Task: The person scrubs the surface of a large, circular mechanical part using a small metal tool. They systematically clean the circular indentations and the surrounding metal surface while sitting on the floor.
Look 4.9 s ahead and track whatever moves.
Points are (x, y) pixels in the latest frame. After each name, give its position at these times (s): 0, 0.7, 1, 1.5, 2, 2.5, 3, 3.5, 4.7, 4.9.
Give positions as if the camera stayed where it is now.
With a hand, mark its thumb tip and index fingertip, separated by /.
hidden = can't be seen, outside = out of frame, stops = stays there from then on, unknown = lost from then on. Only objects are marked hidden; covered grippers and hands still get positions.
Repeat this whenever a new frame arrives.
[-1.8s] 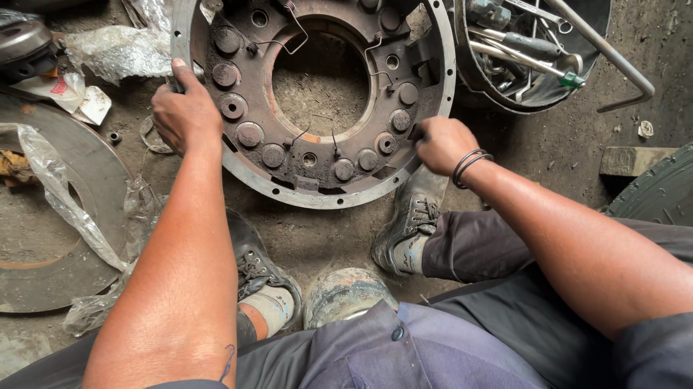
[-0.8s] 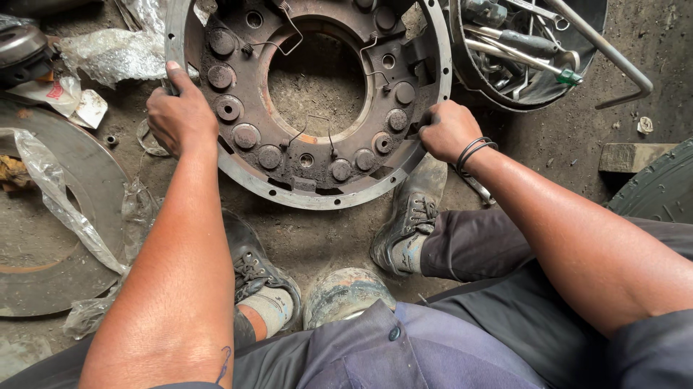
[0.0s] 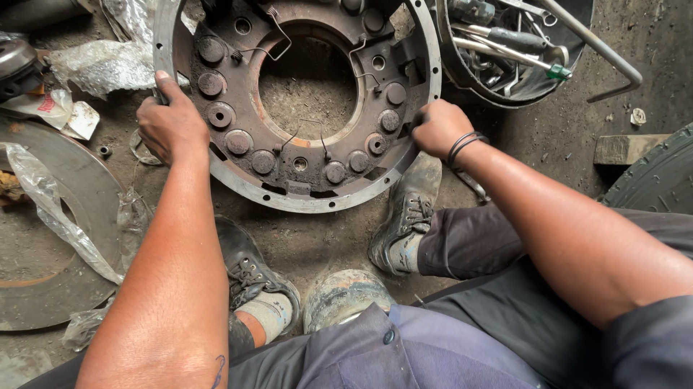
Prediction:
small thin metal scraper: (412, 130) (398, 148) (397, 148) (413, 121) (391, 155) (407, 129) (394, 155) (388, 165) (370, 180) (369, 170)
right hand: (416, 133)/(409, 129) (408, 144)/(404, 138) (409, 147)/(405, 141) (420, 134)/(413, 127) (405, 150)/(399, 144) (417, 141)/(411, 136) (406, 154)/(401, 151) (398, 163)/(393, 162) (372, 178)/(374, 176) (373, 167)/(372, 166)

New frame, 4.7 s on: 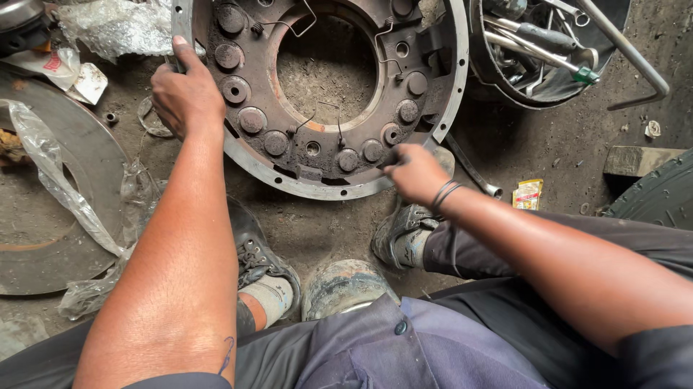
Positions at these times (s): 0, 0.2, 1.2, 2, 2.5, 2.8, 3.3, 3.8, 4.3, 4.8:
small thin metal scraper: (382, 169) (384, 158) (356, 178) (389, 170) (394, 158) (421, 132) (402, 153) (398, 145) (349, 182) (365, 174)
right hand: (385, 167)/(386, 165) (388, 156)/(387, 154) (356, 180)/(352, 182) (410, 185)/(400, 174) (423, 154)/(425, 157) (438, 138)/(441, 142) (420, 150)/(407, 147) (422, 144)/(407, 144) (365, 187)/(355, 183) (373, 182)/(368, 175)

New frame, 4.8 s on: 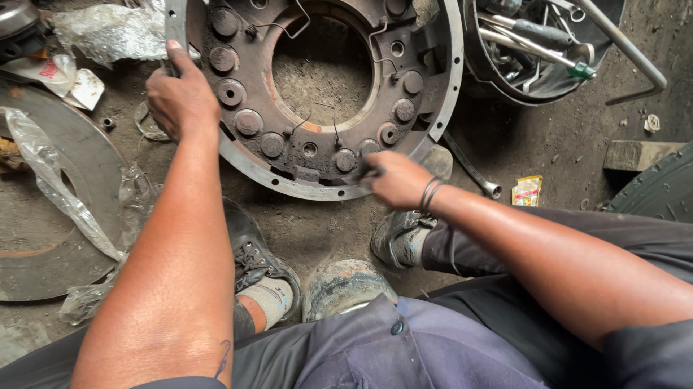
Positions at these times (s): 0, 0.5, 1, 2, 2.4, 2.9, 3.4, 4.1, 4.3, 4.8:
small thin metal scraper: (363, 176) (390, 154) (398, 162) (345, 183) (317, 187) (306, 167) (298, 163) (278, 160) (301, 155) (288, 163)
left hand: (170, 43)/(191, 81) (175, 44)/(197, 83) (178, 43)/(198, 83) (176, 44)/(197, 84) (203, 54)/(196, 81) (201, 59)/(211, 91) (198, 57)/(203, 83) (190, 38)/(206, 73) (189, 35)/(191, 66) (188, 39)/(191, 69)
right hand: (371, 184)/(366, 177) (419, 158)/(419, 158) (418, 146)/(421, 145) (341, 186)/(343, 183) (312, 193)/(319, 189) (313, 177)/(313, 170) (300, 170)/(297, 160) (295, 174)/(289, 162) (304, 160)/(300, 150) (297, 169)/(293, 157)

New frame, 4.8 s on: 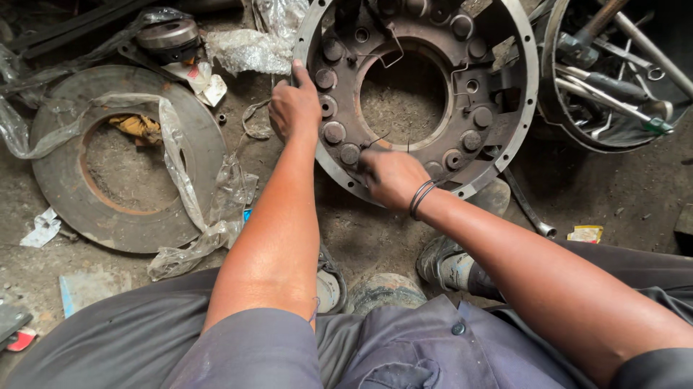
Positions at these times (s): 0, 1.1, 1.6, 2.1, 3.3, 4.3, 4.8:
small thin metal scraper: (360, 171) (351, 149) (354, 149) (352, 173) (340, 144) (368, 161) (353, 141)
left hand: (296, 60)/(290, 85) (291, 62)/(302, 94) (296, 62)/(295, 88) (293, 59)/(295, 87) (293, 61)/(293, 89) (294, 62)/(304, 93) (294, 59)/(295, 88)
right hand: (367, 177)/(365, 166) (353, 143)/(353, 137) (355, 155)/(354, 146) (364, 174)/(357, 170) (365, 149)/(344, 140) (391, 170)/(375, 165) (391, 144)/(372, 138)

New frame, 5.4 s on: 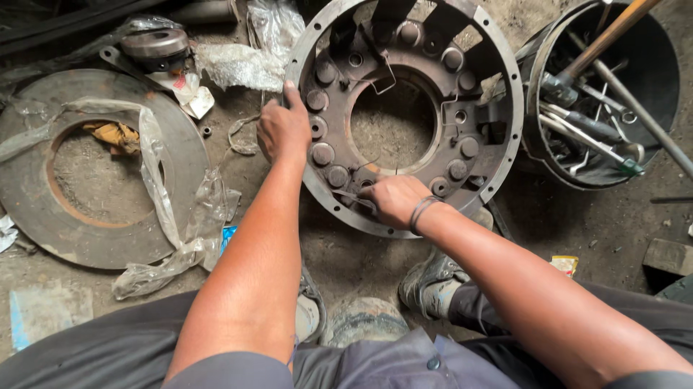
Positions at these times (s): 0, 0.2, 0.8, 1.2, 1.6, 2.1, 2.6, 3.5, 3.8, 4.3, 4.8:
small thin metal scraper: (349, 196) (337, 162) (333, 136) (462, 142) (473, 179) (460, 188) (458, 189) (452, 194) (454, 195) (469, 179) (453, 193)
left hand: (289, 75)/(274, 98) (287, 82)/(281, 106) (289, 82)/(282, 105) (292, 78)/(284, 103) (290, 77)/(291, 107) (288, 79)/(279, 101) (286, 76)/(276, 98) (285, 75)/(277, 100) (288, 81)/(297, 114) (284, 80)/(273, 101) (281, 74)/(273, 99)
right hand: (380, 204)/(356, 195) (369, 168)/(353, 162) (362, 142)/(355, 134) (481, 155)/(480, 149) (487, 179)/(480, 174) (471, 191)/(469, 189) (474, 188)/(469, 184) (472, 192)/(466, 184) (475, 193)/(467, 187) (478, 179)/(476, 175) (468, 189)/(467, 184)

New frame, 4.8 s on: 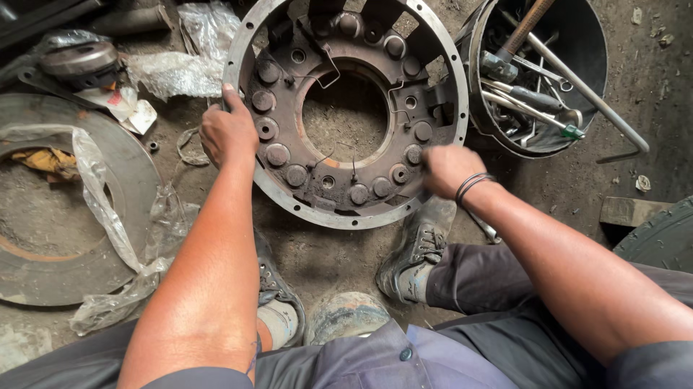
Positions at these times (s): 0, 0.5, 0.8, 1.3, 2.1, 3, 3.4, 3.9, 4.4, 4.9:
small thin metal scraper: (418, 178) (416, 181) (410, 189) (442, 134) (444, 147) (439, 128) (439, 132) (447, 149) (447, 135) (449, 133)
left hand: (225, 81)/(222, 108) (227, 85)/(231, 112) (225, 87)/(234, 117) (224, 87)/(238, 118) (232, 89)/(233, 113) (229, 94)/(238, 123) (227, 83)/(232, 113) (229, 83)/(225, 109) (228, 82)/(221, 106) (249, 97)/(228, 111)
right hand: (431, 173)/(429, 167) (428, 180)/(425, 170) (420, 182)/(420, 169) (460, 143)/(455, 141) (460, 144)/(450, 131) (446, 147)/(450, 137) (450, 137)/(455, 131) (465, 141)/(451, 131) (461, 145)/(454, 137) (463, 136)/(461, 132)

